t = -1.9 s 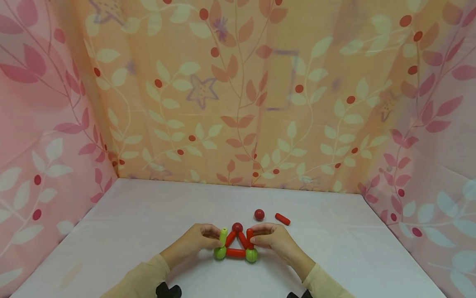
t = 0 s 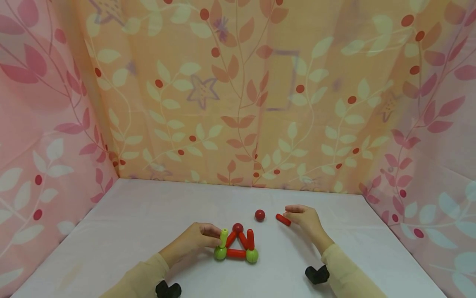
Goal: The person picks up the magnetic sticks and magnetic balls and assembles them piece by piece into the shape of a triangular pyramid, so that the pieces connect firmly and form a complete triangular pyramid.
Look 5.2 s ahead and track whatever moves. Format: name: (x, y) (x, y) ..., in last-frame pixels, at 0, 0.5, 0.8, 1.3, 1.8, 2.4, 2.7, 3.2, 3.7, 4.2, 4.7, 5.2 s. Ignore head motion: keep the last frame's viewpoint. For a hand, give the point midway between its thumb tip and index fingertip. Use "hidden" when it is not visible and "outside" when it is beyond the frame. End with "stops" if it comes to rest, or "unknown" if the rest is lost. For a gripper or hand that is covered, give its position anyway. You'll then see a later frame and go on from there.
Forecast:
red magnetic stick: (283, 219) (283, 220) (283, 220) (284, 222) (280, 221) (272, 222) (267, 222) (257, 221) (248, 219) (242, 221) stops
right hand: (285, 212) (283, 213) (282, 217) (283, 222) (279, 219) (271, 219) (266, 220) (257, 219) (247, 217) (241, 218) (239, 220) (238, 221)

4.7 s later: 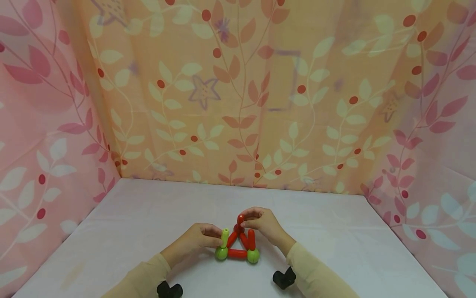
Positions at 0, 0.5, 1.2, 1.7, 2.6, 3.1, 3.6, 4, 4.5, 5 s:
left hand: (223, 241) (223, 241) (224, 237) (225, 237) (227, 236) (226, 229) (232, 221) (235, 222) stops
right hand: (240, 220) (239, 221) (253, 225) (249, 234) (247, 234) (250, 225) (244, 219) stops

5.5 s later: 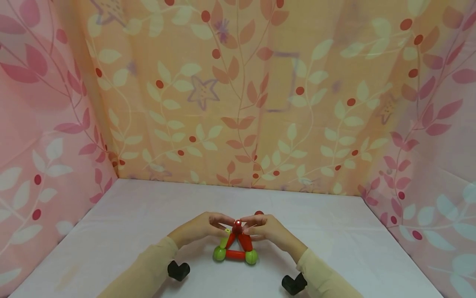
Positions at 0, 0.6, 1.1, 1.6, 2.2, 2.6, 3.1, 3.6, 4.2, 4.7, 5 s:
right hand: (242, 225) (241, 228) (239, 230) (239, 232) (239, 233) stops

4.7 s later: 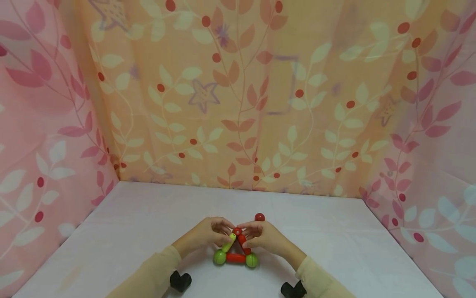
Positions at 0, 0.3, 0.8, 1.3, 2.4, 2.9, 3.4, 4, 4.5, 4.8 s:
left hand: (233, 236) (234, 236) (234, 237) (233, 237) (234, 238) (235, 237) (235, 237) (225, 244) (219, 251) (217, 255)
right hand: (239, 238) (240, 238) (240, 239) (239, 239) (240, 239) (240, 240) (240, 239) (257, 227) (262, 222) (265, 221)

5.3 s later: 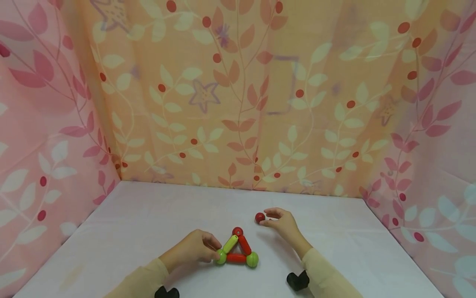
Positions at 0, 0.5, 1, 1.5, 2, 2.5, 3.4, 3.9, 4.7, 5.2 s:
red magnetic ball: (260, 219) (260, 218) (260, 218) (255, 219) (252, 220) (249, 222) (246, 225) (243, 227) (241, 229) (240, 230)
right hand: (262, 218) (261, 215) (259, 216) (255, 217) (252, 218) (250, 220) (246, 223) (242, 224) (240, 228) (238, 229)

